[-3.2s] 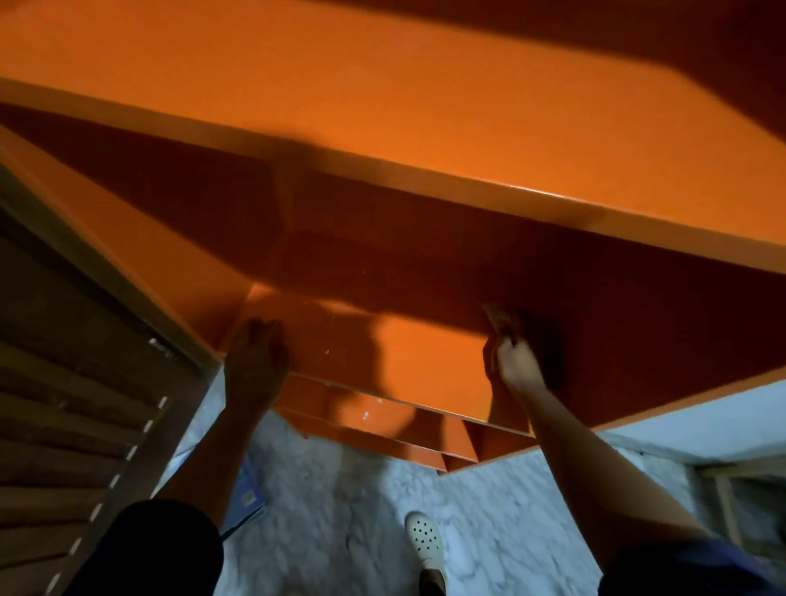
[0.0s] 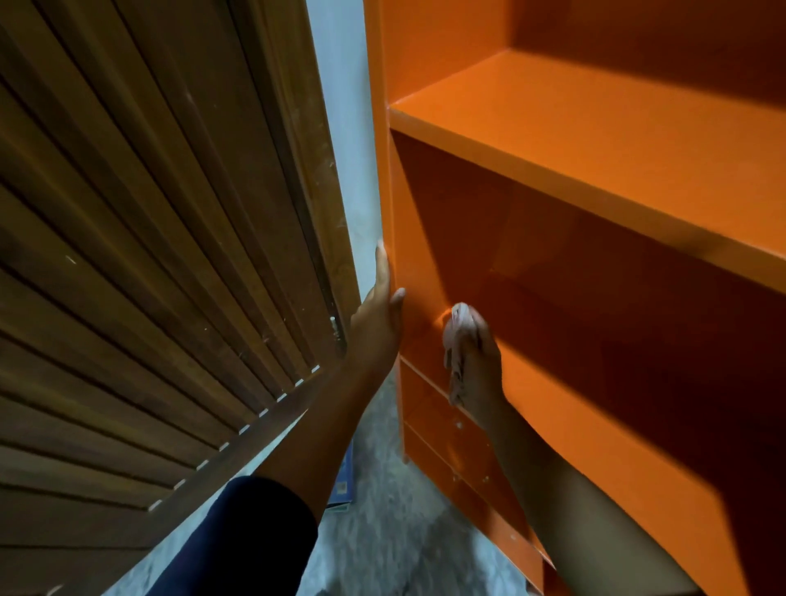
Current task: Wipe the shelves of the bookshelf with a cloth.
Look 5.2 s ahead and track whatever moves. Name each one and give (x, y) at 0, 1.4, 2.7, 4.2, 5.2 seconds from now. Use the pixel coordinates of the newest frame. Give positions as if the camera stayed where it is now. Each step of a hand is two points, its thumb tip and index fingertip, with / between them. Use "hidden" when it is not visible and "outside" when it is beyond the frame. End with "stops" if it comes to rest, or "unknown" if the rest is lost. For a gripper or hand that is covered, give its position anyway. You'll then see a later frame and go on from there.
white checkered cloth: (459, 347) (542, 436) (432, 353) (446, 419) (471, 442)
left hand: (407, 283)/(375, 240) (403, 287)/(374, 242) (397, 280)/(388, 247) (408, 409)/(395, 392) (414, 420)/(396, 400)
right hand: (455, 319)/(460, 310) (522, 450)/(525, 406) (405, 370)/(421, 345) (441, 409)/(446, 395) (466, 435)/(470, 418)

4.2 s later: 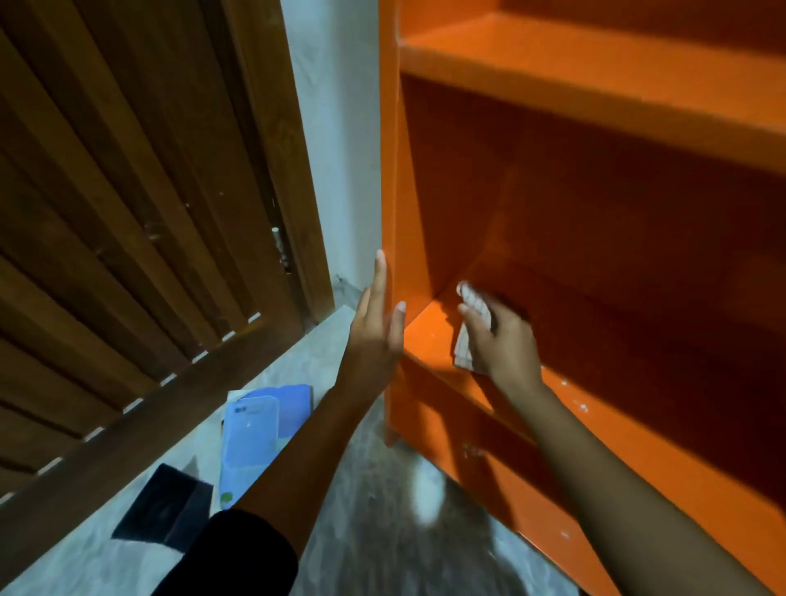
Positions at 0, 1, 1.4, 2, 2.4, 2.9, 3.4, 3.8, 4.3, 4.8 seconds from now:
white checkered cloth: (470, 326) (520, 357) (692, 455) (638, 368) (555, 370) (554, 480) (734, 502) (751, 493) (698, 407) (586, 459)
left hand: (405, 296)/(381, 246) (415, 325)/(382, 279) (470, 371)/(456, 347) (469, 365)/(448, 329) (465, 361)/(450, 328) (463, 363)/(447, 328) (527, 380)/(508, 347) (513, 384)/(493, 350) (488, 371)/(461, 333) (483, 369)/(465, 333)
right hand: (461, 305)/(467, 287) (515, 338)/(516, 313) (706, 432)/(710, 423) (650, 358)/(654, 338) (552, 355)/(537, 334) (548, 457)/(530, 459) (784, 490)/(742, 467) outside/(766, 481) (716, 391)/(689, 391) (584, 452)/(561, 425)

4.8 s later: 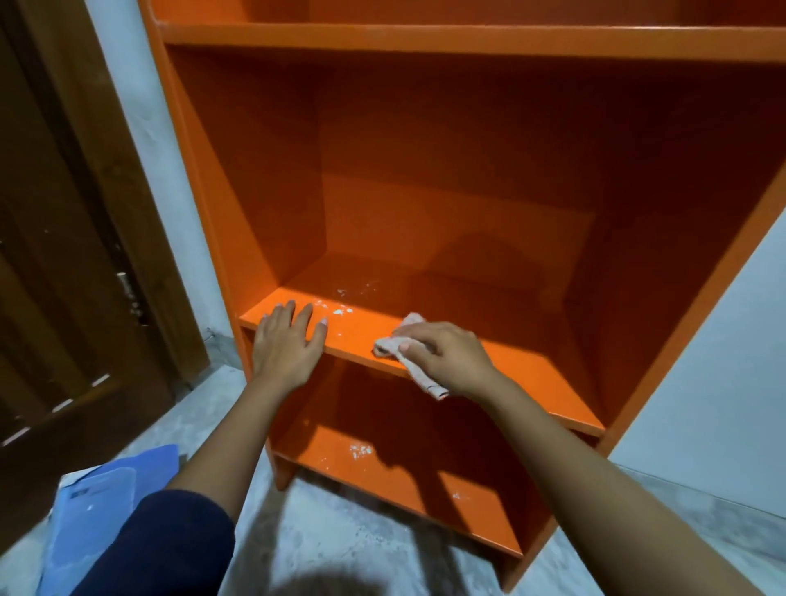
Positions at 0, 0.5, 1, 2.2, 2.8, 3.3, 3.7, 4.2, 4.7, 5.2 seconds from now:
white checkered cloth: (409, 356) (422, 305) (368, 281) (343, 263) (315, 274) (263, 328) (291, 364) (321, 347) (267, 331) (252, 331)
left hand: (322, 319)/(307, 300) (248, 282)/(209, 241) (230, 265)/(198, 224) (227, 268)/(195, 225) (228, 269)/(195, 227) (227, 269)/(196, 221) (227, 267)/(195, 223) (227, 267)/(194, 223) (227, 269)/(195, 224) (228, 271)/(200, 226)
right hand: (401, 344)/(388, 339) (411, 277)/(405, 277) (362, 271)/(355, 271) (338, 246)/(332, 250) (306, 262)/(305, 265) (253, 309)/(249, 306) (270, 340)/(264, 345) (308, 347)/(311, 315) (255, 332)/(263, 302) (235, 318)/(255, 316)

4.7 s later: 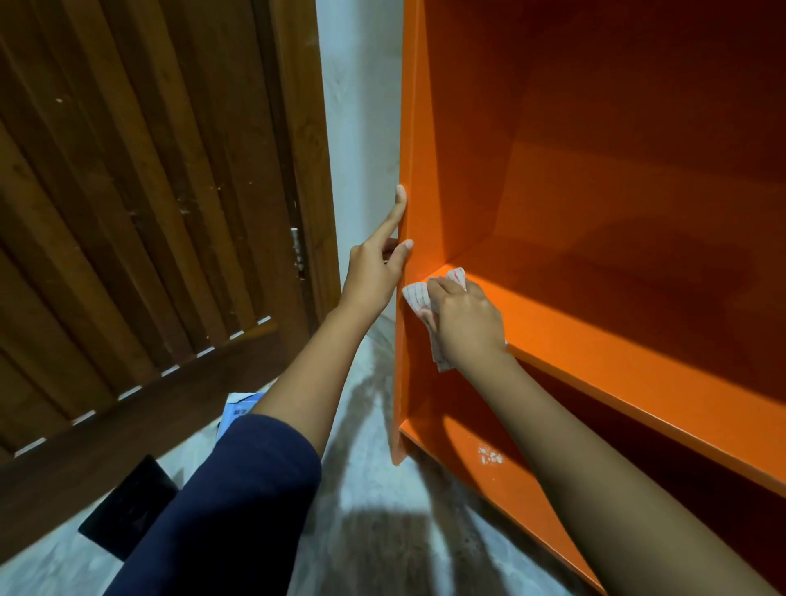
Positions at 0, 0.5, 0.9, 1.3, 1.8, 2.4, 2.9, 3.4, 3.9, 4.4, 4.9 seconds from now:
white checkered cloth: (432, 310) (418, 307) (414, 305) (441, 358) (591, 525) (527, 483) (465, 455) (500, 467) (426, 423) (415, 424) (364, 479)
left hand: (412, 236)/(390, 184) (411, 239)/(392, 187) (410, 240)/(395, 187) (410, 274)/(408, 237) (446, 444)/(447, 429) (432, 441)/(425, 418) (427, 437)/(424, 418) (409, 429)/(411, 413) (401, 387)/(388, 357) (401, 386)/(391, 356) (372, 400)/(379, 375)
right hand: (422, 309)/(432, 277) (405, 290)/(423, 291) (408, 305)/(401, 312) (435, 360)/(416, 353) (600, 497)/(595, 511) (527, 468)/(537, 482) (463, 465)/(457, 459) (505, 446)/(506, 455) (427, 422)/(436, 412) (410, 423)/(412, 412) (361, 452)/(351, 453)

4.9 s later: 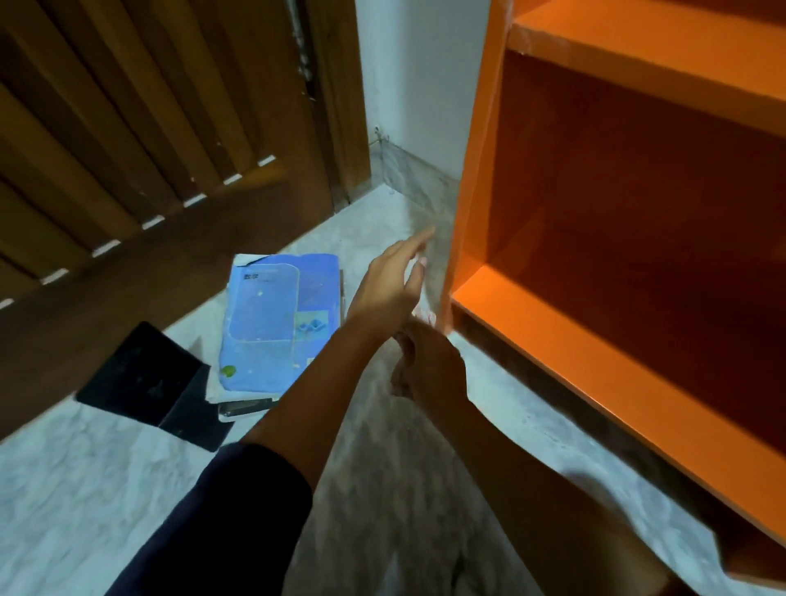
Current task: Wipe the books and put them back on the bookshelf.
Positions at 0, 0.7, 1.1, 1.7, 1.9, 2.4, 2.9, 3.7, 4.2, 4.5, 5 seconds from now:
white checkered cloth: (407, 356) (326, 361) (341, 380) (429, 319) (485, 277) hidden outside (271, 400) (146, 576) (257, 590) outside
blue math textbook: (279, 322) (275, 326) (277, 342) (283, 236) (250, 125) hidden hidden (67, 59) (72, 62) (77, 145) (216, 227)
left hand: (418, 257)/(428, 223) (229, 356)/(214, 348) (231, 349)/(218, 344) (110, 175)/(121, 140) outside unknown
right hand: (403, 326)/(390, 326) (320, 337)/(337, 315) (331, 355)/(335, 323) (415, 269)/(419, 206) (473, 175)/(491, 94) unknown

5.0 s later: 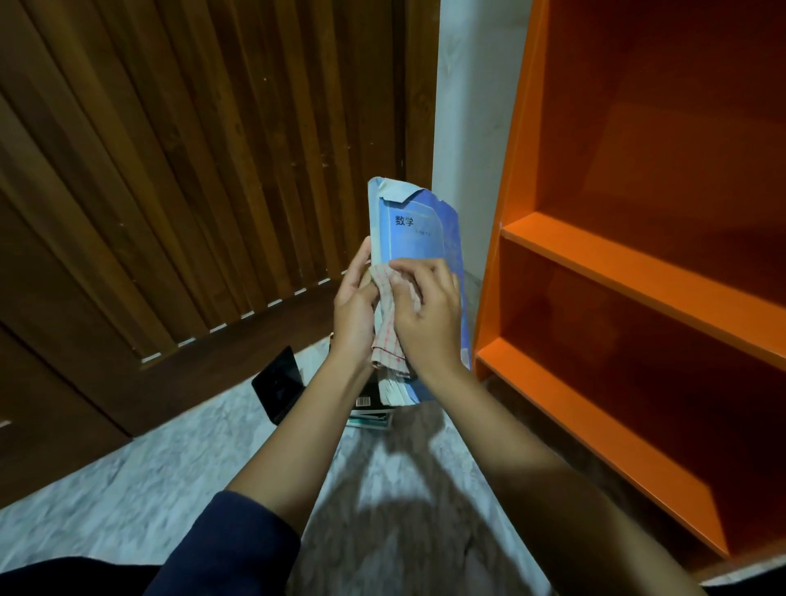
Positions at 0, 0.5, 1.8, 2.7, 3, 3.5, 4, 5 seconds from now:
white checkered cloth: (391, 320) (401, 286) (479, 359) (454, 364) (453, 367) (418, 373) (413, 258) (410, 341)
blue math textbook: (418, 289) (431, 274) (407, 275) (417, 272) (405, 286) (384, 266) (429, 317) (413, 279)
left hand: (387, 279)/(376, 241) (388, 260)/(377, 225) (342, 258)/(333, 230) (441, 279)/(417, 268) (478, 267)/(395, 226) (370, 249)/(319, 222) (399, 247)/(387, 200) (372, 241)/(348, 214)
right hand: (398, 276)/(392, 266) (425, 250)/(419, 240) (452, 332)/(455, 305) (441, 345)/(448, 313) (442, 350)/(450, 319) (392, 359)/(404, 310) (424, 218)/(431, 220) (415, 299)/(420, 300)

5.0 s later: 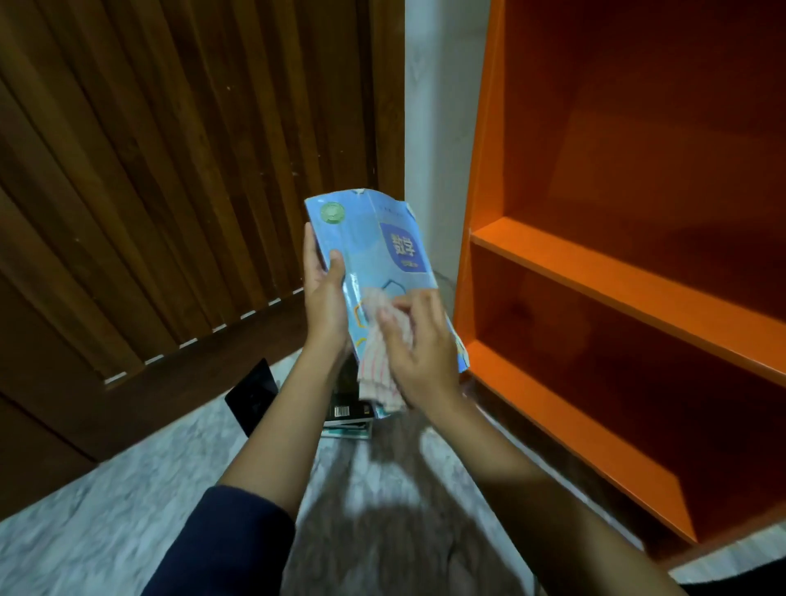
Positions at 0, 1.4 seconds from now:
white checkered cloth: (381, 351) (552, 201)
blue math textbook: (383, 289) (522, 154)
left hand: (340, 252)/(315, 225) (495, 108)/(480, 61)
right hand: (385, 310)/(390, 310) (562, 151)/(574, 130)

